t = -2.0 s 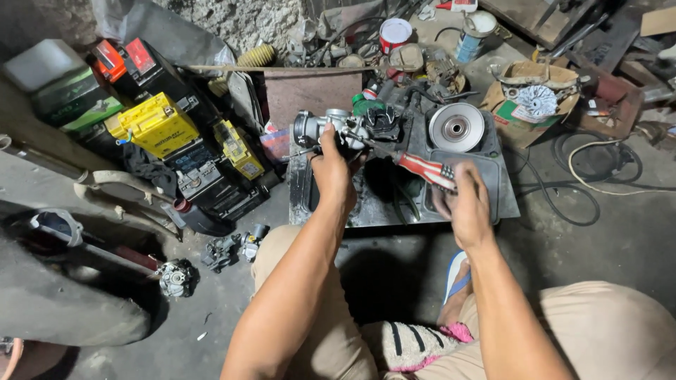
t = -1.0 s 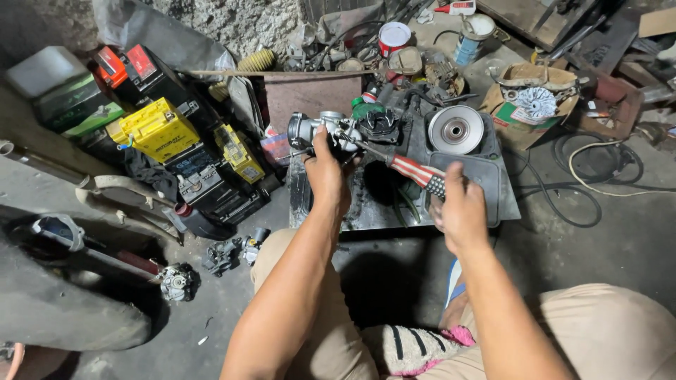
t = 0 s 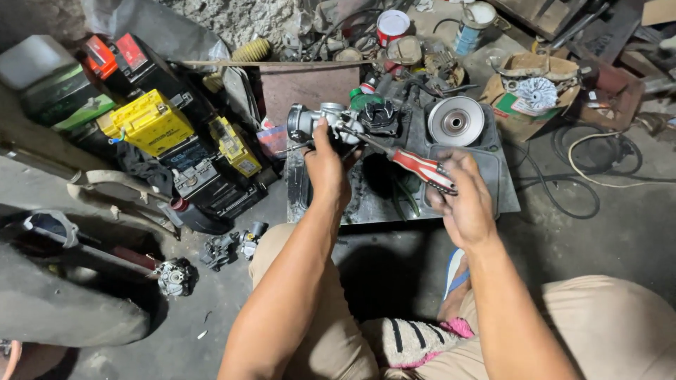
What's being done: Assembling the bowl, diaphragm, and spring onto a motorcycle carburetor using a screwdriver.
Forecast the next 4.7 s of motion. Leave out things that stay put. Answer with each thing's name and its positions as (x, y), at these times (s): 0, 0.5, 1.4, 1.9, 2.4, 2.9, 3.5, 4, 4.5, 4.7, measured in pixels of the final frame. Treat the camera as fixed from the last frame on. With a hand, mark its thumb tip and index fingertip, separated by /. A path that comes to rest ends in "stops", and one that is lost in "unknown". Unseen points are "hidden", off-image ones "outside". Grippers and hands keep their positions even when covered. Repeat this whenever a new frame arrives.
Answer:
left hand: (322, 116)/(322, 134) (326, 116)/(324, 134) (335, 123)/(322, 138) (330, 123)/(318, 137) (334, 123)/(322, 137) (335, 124)/(324, 140) (337, 119)/(327, 135) (335, 122)/(325, 136) (328, 123)/(320, 137) (329, 123)/(321, 138)
right hand: (450, 158)/(440, 154) (461, 154)/(440, 164) (460, 159)/(447, 165) (442, 171)/(460, 154) (466, 154)/(438, 171) (437, 170)/(454, 155) (461, 157)/(463, 148) (478, 150)/(448, 186) (461, 153)/(451, 170) (453, 162)/(455, 158)

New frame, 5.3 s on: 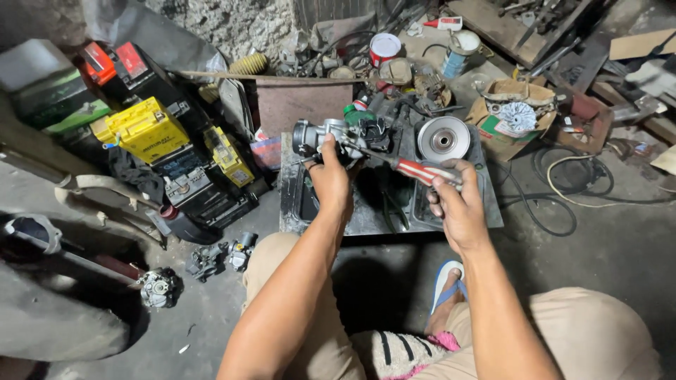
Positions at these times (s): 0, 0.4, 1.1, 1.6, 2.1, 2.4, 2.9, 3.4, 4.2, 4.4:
left hand: (324, 145)/(313, 157) (325, 143)/(313, 154) (325, 133)/(317, 148) (328, 133)/(318, 148) (323, 132)/(317, 147) (324, 136)/(317, 149) (323, 130)/(315, 147) stops
right hand: (437, 178)/(445, 164) (444, 171)/(437, 180) (456, 168)/(438, 188) (443, 172)/(438, 176) (443, 179)/(436, 168) (447, 178)/(432, 177) (449, 167)/(434, 194) (420, 185)/(434, 175) (445, 167)/(431, 196) (427, 178)/(431, 174)

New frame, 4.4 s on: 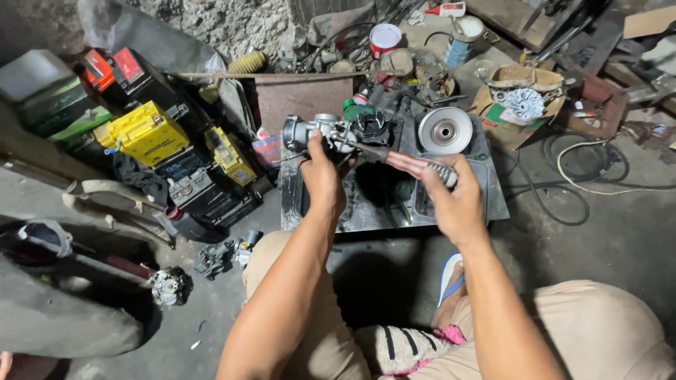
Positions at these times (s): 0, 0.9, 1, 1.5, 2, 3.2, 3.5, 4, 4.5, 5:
right hand: (427, 170)/(431, 166) (425, 168)/(433, 164) (443, 152)/(436, 175) (429, 169)/(427, 165) (440, 161)/(429, 184) (427, 168)/(428, 164) (444, 163)/(429, 180) (436, 171)/(434, 159) (449, 158)/(431, 185) (424, 175)/(427, 168)

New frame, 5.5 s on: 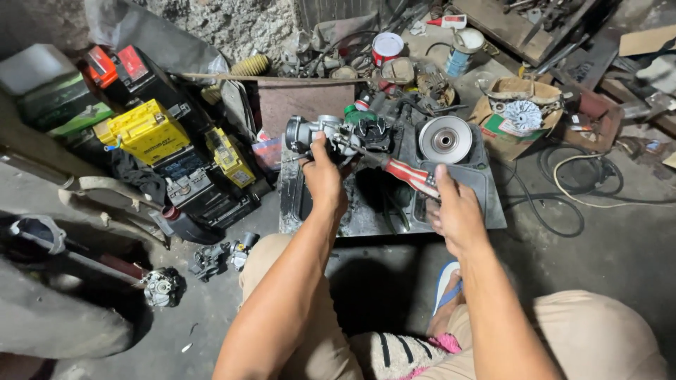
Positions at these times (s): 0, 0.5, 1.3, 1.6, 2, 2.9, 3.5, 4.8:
silver motorcycle carburetor: (322, 137) (319, 135) (319, 135) (317, 135) (323, 135) (321, 129) (321, 129) (353, 145)
screwdriver with American flag handle: (396, 168) (394, 168) (397, 164) (392, 167) (398, 166) (392, 165) (394, 164) (372, 200)
left hand: (318, 138)/(313, 151) (313, 139)/(308, 150) (317, 130)/(306, 154) (313, 129)/(314, 143) (319, 135)/(317, 148) (317, 136)/(313, 145) (316, 135)/(310, 144) (351, 146)/(329, 153)
right hand: (441, 167)/(429, 191) (429, 177)/(426, 175) (433, 174)/(428, 169) (423, 181)/(426, 173) (434, 175)/(433, 173) (443, 160)/(419, 193) (421, 179)/(425, 174) (367, 208)/(384, 206)

